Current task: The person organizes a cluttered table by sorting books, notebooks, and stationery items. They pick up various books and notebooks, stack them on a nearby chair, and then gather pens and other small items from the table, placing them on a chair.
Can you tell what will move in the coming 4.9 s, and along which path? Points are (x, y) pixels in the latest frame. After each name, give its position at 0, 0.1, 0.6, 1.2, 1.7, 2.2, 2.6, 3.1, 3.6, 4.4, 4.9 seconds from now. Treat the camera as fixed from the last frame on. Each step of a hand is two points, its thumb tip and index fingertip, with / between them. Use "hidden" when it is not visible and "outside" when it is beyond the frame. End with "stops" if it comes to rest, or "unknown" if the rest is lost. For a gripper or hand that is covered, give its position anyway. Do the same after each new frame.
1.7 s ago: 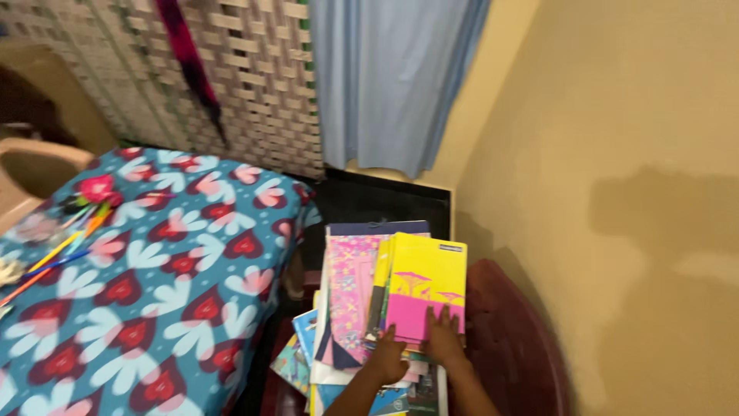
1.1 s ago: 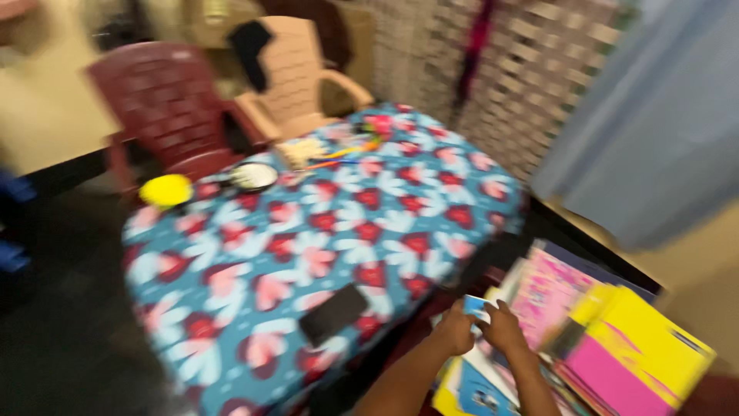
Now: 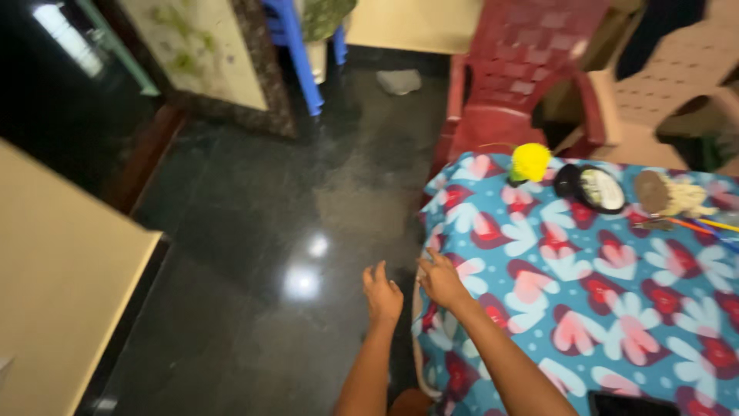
yellow artificial flower in pot: (530, 163) (530, 163) (530, 163) (504, 178) (520, 124) (507, 115) (476, 112) (467, 116) (475, 119) stops
round black-framed plaque on stand: (596, 190) (596, 190) (596, 190) (596, 190) (596, 190) (596, 190) (596, 190) (596, 190) (565, 187) (538, 151) (496, 124)
left hand: (391, 283)/(380, 263) (399, 272)/(389, 250) (443, 226)/(451, 206) (468, 214)/(480, 200) (495, 154)/(503, 153) (493, 134)/(501, 137) (466, 109)/(471, 127) (457, 110)/(459, 123) (519, 181)/(519, 196) (534, 129)/(541, 128) (501, 116)/(500, 119)
right hand: (420, 281)/(419, 262) (427, 270)/(427, 253) (472, 234)/(481, 218) (482, 207)/(493, 202) (498, 154)/(508, 149) (491, 139)/(497, 139) (461, 130)/(465, 129) (452, 135)/(462, 134) (546, 181)/(558, 176) (545, 153)/(548, 160) (498, 122)/(501, 124)

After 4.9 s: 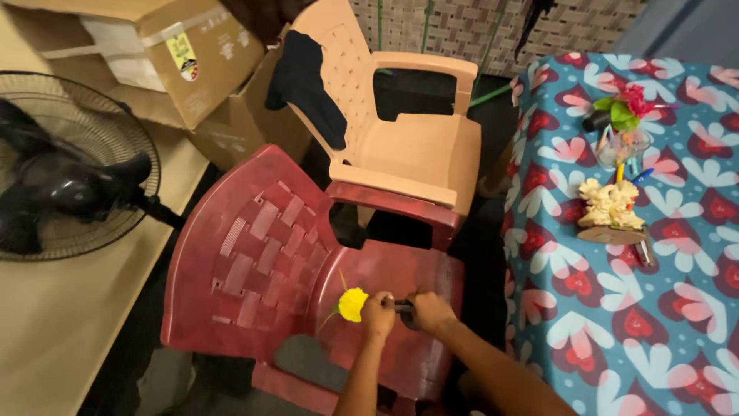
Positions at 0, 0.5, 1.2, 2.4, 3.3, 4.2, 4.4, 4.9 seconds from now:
round black-framed plaque on stand: (403, 306) (384, 306) hidden (367, 297) stops
cream figurine: (611, 209) (611, 209) (600, 220) (425, 288) (365, 328) stops
small metal stapler: (645, 252) (645, 252) (645, 252) (645, 252) (645, 252) (626, 249) (573, 240) (411, 276)
left hand: (391, 296)/(390, 295) (391, 300)/(387, 290) (584, 236)/(570, 232) (426, 306)/(404, 281) (360, 331)/(348, 315) (611, 264)/(610, 255) (561, 253)/(552, 245) (424, 286)/(421, 288)
right hand: (412, 310)/(411, 305) (390, 327)/(389, 315) (632, 241)/(649, 226) (436, 292)/(435, 274) (377, 330)/(382, 313) (618, 270)/(623, 262) (567, 262)/(574, 255) (415, 296)/(414, 295)

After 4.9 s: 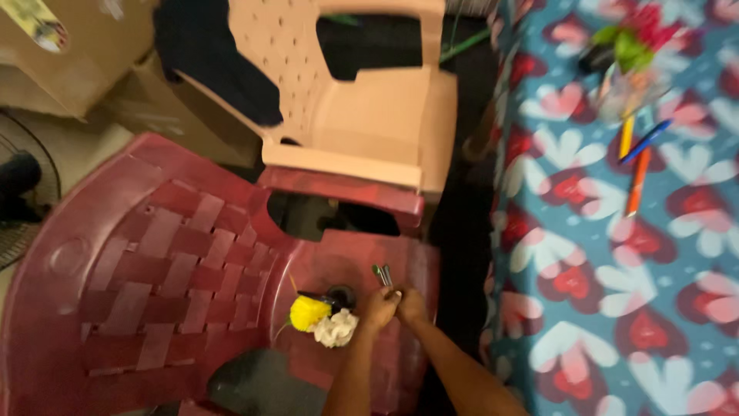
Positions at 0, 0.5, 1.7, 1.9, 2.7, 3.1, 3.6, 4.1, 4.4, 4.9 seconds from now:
small metal stapler: (385, 278) (366, 289) (371, 298) stops
red-orange pen: (637, 181) (637, 181) (547, 185) (433, 223) (375, 287) stops
blue pen: (645, 141) (645, 141) (645, 141) (645, 141) (645, 141) (663, 146) (673, 159) (622, 195) (492, 213) (395, 284)
left hand: (400, 288)/(398, 288) (384, 293)/(381, 293) (545, 215)/(544, 208) (446, 250)/(445, 242) (409, 260)/(419, 255) (616, 198)/(631, 173) (613, 191)/(623, 171) (583, 202)/(595, 188) (461, 230)/(461, 225) (388, 296)/(391, 295)
right hand: (392, 295)/(392, 293) (377, 299)/(381, 293) (557, 214)/(568, 198) (452, 250)/(448, 246) (430, 252)/(426, 238) (645, 179)/(653, 157) (650, 166)/(649, 165) (659, 181)/(663, 171) (515, 200)/(525, 178) (393, 299)/(398, 271)

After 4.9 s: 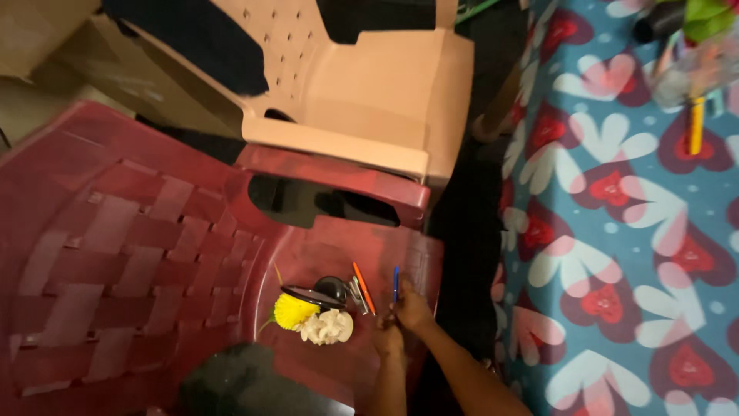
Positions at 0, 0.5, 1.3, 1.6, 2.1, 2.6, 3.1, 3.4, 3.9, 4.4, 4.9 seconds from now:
yellow pen: (696, 125) (696, 125) (707, 138) (731, 148) (480, 208) (384, 294) (391, 289) stops
small clear glass jar: (689, 76) (689, 76) (689, 76) (689, 76) (689, 76) (689, 76) (689, 76) (738, 96) (653, 127) (350, 247) (338, 262)
left hand: (388, 302)/(392, 301) (391, 299)/(390, 296) (680, 189)/(687, 168) (684, 196)/(684, 188) (485, 258)/(476, 237) (401, 325)/(394, 312) (508, 218)/(500, 203) (704, 139)/outside (635, 164)/(650, 139) (346, 266)/(349, 260) (334, 268)/(330, 262)
right hand: (394, 305)/(400, 275) (395, 280)/(389, 268) (706, 183)/(711, 163) (708, 174)/(720, 159) (477, 238)/(481, 216) (393, 311)/(391, 309) (528, 211)/(525, 197) (731, 132)/outside (660, 159)/(668, 140) (362, 265)/(352, 257) (351, 277)/(340, 271)

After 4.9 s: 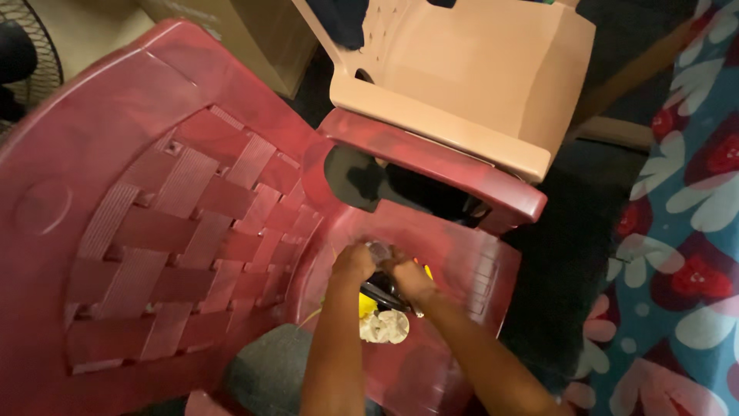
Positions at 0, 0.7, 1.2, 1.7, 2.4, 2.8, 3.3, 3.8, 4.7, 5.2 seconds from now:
small clear glass jar: (376, 254) (375, 275) stops
light blue pen with orange cap: hidden hidden outside outside (658, 246) (436, 287) stops
light blue pen with orange cap: outside outside outside outside outside outside outside outside (452, 282) (462, 296)
left hand: (370, 259)/(365, 252) (593, 198)/(608, 174) outside outside (645, 267)/(628, 255) (449, 309)/(447, 306) (554, 259)/(545, 249) outside (473, 310)/(471, 305) (559, 279)/(549, 263)
right hand: (393, 275)/(380, 266) (664, 234)/(672, 212) outside outside (632, 310)/(648, 280) (438, 311)/(438, 304) (576, 258)/(572, 241) outside (471, 312)/(469, 307) (563, 276)/(564, 255)

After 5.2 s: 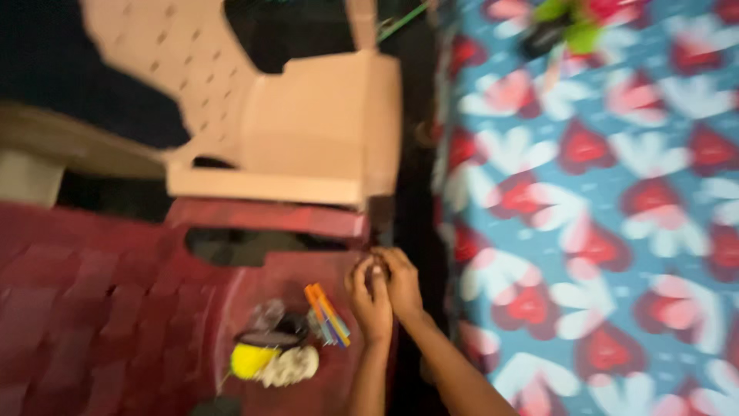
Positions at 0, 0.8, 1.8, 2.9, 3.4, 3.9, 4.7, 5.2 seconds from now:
pink pen with teal cap: (553, 67) (555, 60) (578, 244) (356, 295) stops
pen with lavender cap: hidden (568, 58) (612, 212) (612, 212) (604, 212) (382, 266) (354, 288) (354, 288)
pink artificial flower in black pot: (575, 21) (575, 21) (575, 21) (575, 21) (575, 21) (575, 21) (575, 21) (605, 74)
left hand: (377, 270)/(372, 260) (551, 110)/(549, 81) (535, 284)/(546, 263) (403, 257)/(399, 243) (595, 237)/(594, 218) (384, 286)/(382, 278) (450, 219)/(452, 210) (593, 55)/(620, 16)
right hand: (381, 266)/(378, 250) (553, 113)/(550, 71) (549, 268)/(553, 242) (432, 244)/(427, 232) (612, 243)/(619, 224) (390, 294)/(387, 270) (463, 215)/(458, 203) (593, 124)/(646, 85)

